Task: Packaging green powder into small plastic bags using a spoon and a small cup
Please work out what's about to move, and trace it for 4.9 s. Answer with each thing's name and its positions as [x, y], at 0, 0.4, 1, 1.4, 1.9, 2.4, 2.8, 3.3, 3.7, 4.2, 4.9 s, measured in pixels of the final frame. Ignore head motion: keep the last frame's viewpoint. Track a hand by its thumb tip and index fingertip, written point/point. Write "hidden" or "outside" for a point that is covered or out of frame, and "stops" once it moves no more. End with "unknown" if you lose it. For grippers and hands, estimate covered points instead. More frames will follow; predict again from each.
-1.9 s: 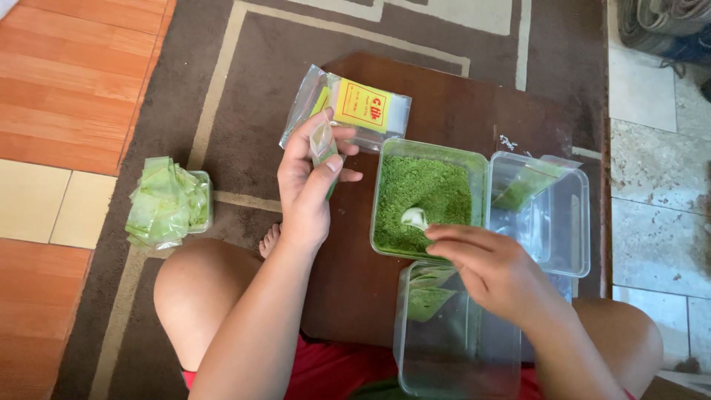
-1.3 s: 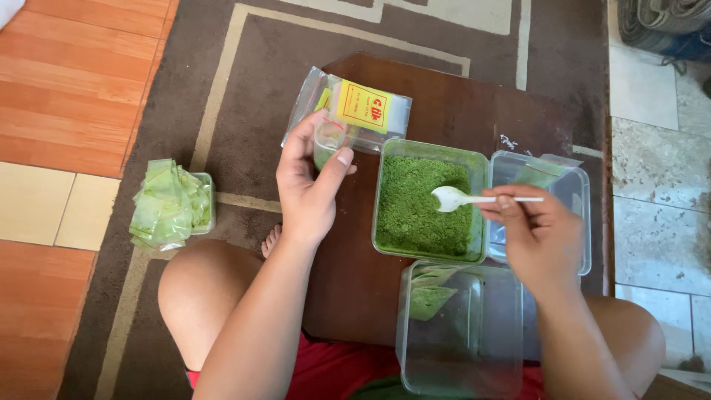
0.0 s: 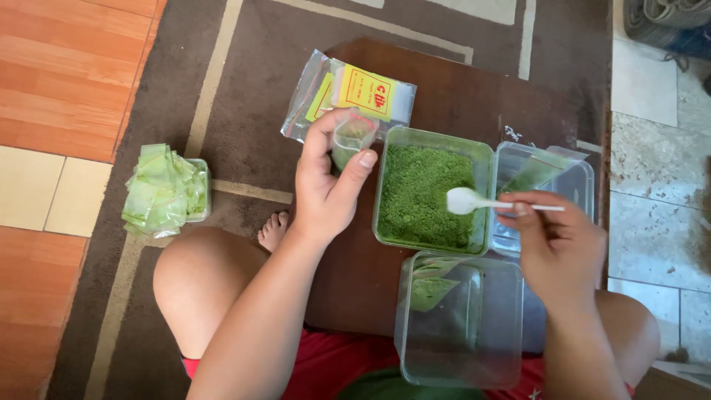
small clear zip bag with green powder: [351, 142] [362, 144] [404, 183] [377, 151] [371, 151] [409, 180] [397, 166] [334, 144] [339, 143] [379, 152] [414, 187]
white plastic spoon: [498, 204] [510, 198] [477, 201] [543, 185] [500, 205] [519, 185] [544, 186] [517, 194] [504, 191] [499, 196] [503, 212]
left hand: [369, 152]/[354, 117] [381, 157]/[361, 116] [426, 202]/[417, 156] [386, 168]/[376, 125] [386, 166]/[371, 121] [426, 200]/[418, 151] [413, 187]/[400, 138] [326, 132]/[336, 100] [337, 141]/[343, 104] [397, 169]/[379, 124] [428, 203]/[422, 159]
right hand: [517, 205]/[509, 199] [543, 194]/[539, 191] [506, 207]/[494, 203] [568, 193]/[565, 184] [530, 201]/[528, 197] [561, 188]/[562, 180] [585, 199]/[583, 189] [543, 194]/[533, 190] [525, 192]/[520, 187] [527, 191]/[523, 187] [542, 229]/[542, 219]

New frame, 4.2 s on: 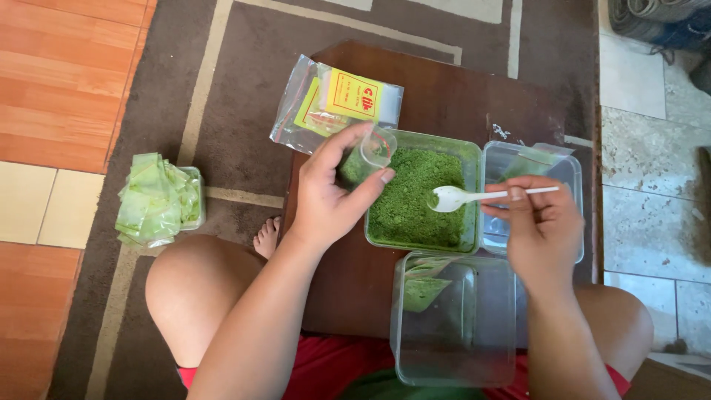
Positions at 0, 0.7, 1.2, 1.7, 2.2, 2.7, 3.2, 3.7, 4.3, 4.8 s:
small clear zip bag with green powder: [368, 156] [403, 189] [332, 146] [331, 142] stops
white plastic spoon: [489, 196] [490, 212] [449, 216] [435, 214] [444, 219] [445, 217] [438, 219] [430, 214] [432, 215] [426, 205]
left hand: [386, 172]/[366, 128] [417, 205]/[409, 162] [324, 147]/[333, 112] stops
right hand: [515, 189]/[512, 186] [528, 227]/[528, 217] [477, 211]/[470, 205] [455, 219]/[448, 216] [460, 224]/[451, 224] [464, 224]/[451, 225] [454, 225]/[439, 224] [449, 221]/[434, 219] [449, 221]/[436, 220] [445, 212]/[429, 211]

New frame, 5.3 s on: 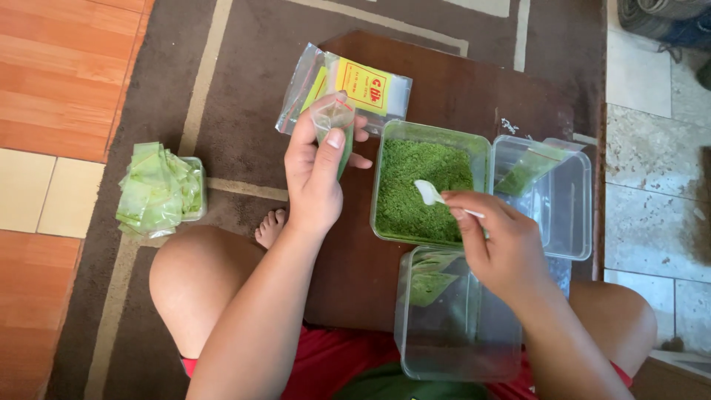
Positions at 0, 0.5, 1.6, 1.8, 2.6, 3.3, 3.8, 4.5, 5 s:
small clear zip bag with green powder: [339, 131] [341, 133] [353, 135] [382, 151] [384, 154] [392, 156] [407, 182] [358, 144] [412, 182]
white plastic spoon: [444, 201] [427, 213] [503, 199] [522, 195] [546, 188] [546, 194] [486, 206] [497, 197] [548, 193]
left hand: [335, 134]/[337, 97] [342, 135]/[343, 100] [366, 145]/[360, 118] [398, 168]/[384, 130] [388, 169]/[386, 128] [400, 173]/[394, 129] [424, 201]/[419, 148] [354, 140]/[366, 107] [421, 196]/[419, 152]
right hand: [461, 208]/[449, 203] [450, 212]/[439, 206] [535, 191]/[526, 193] [565, 188]/[554, 189] [572, 200]/[565, 188] [589, 190]/[578, 190] [521, 222]/[507, 214] [520, 196]/[510, 192] [598, 190]/[582, 190]

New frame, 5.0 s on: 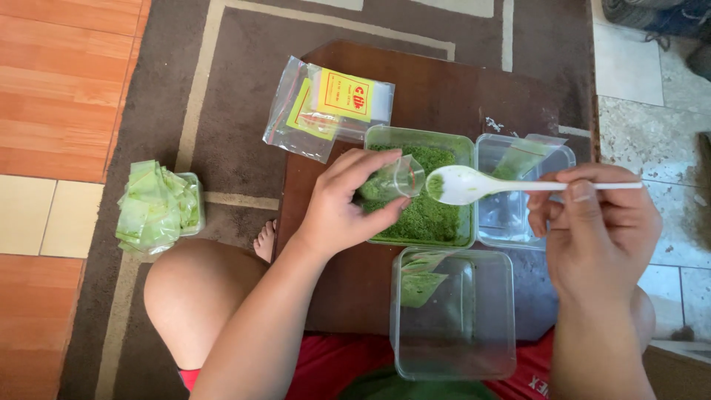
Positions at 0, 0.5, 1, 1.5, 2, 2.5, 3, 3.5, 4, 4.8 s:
small clear zip bag with green powder: [394, 182] [372, 160] [356, 145] [419, 178] [416, 190] [361, 146] [404, 170] [407, 189] [358, 144] [411, 193]
white plastic spoon: [527, 186] [528, 184] [484, 199] [540, 188] [502, 210] [479, 209] [540, 186] [499, 208] [483, 208] [484, 219]
left hand: [405, 196]/[399, 153] [383, 179]/[374, 134] [367, 162]/[358, 123] [431, 193]/[427, 153] [436, 199]/[436, 161] [363, 149]/[363, 110] [417, 188]/[408, 141] [426, 204]/[422, 159] [367, 154]/[359, 113] [428, 210]/[421, 163]
right hand: [573, 180]/[559, 181] [562, 191]/[551, 188] [508, 196]/[497, 194] [587, 186]/[575, 187] [534, 225]/[516, 219] [501, 208]/[489, 203] [586, 186]/[576, 189] [534, 222]/[520, 216] [506, 204]/[496, 203] [515, 232]/[502, 224]

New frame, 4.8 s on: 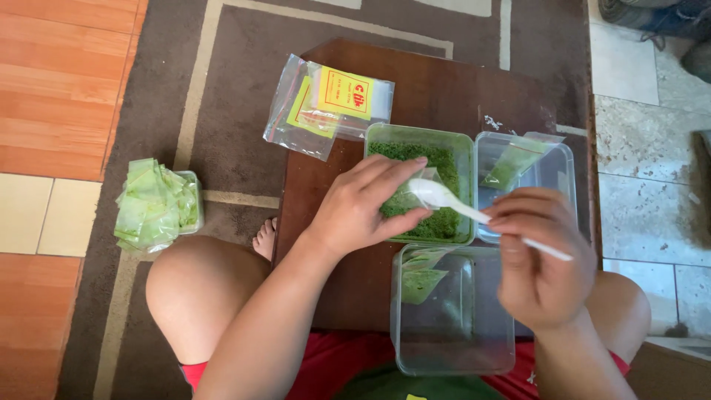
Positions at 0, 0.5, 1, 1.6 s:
small clear zip bag with green powder: [411, 192] [356, 141] [404, 181] [359, 143]
white plastic spoon: [483, 218] [475, 214] [540, 183] [508, 196]
left hand: [427, 210]/[421, 163] [372, 156]/[355, 111] [419, 201]/[409, 152] [353, 152]/[370, 120]
right hand: [514, 230]/[501, 222] [499, 208]/[488, 206] [591, 179]/[577, 184] [534, 196]/[519, 194]

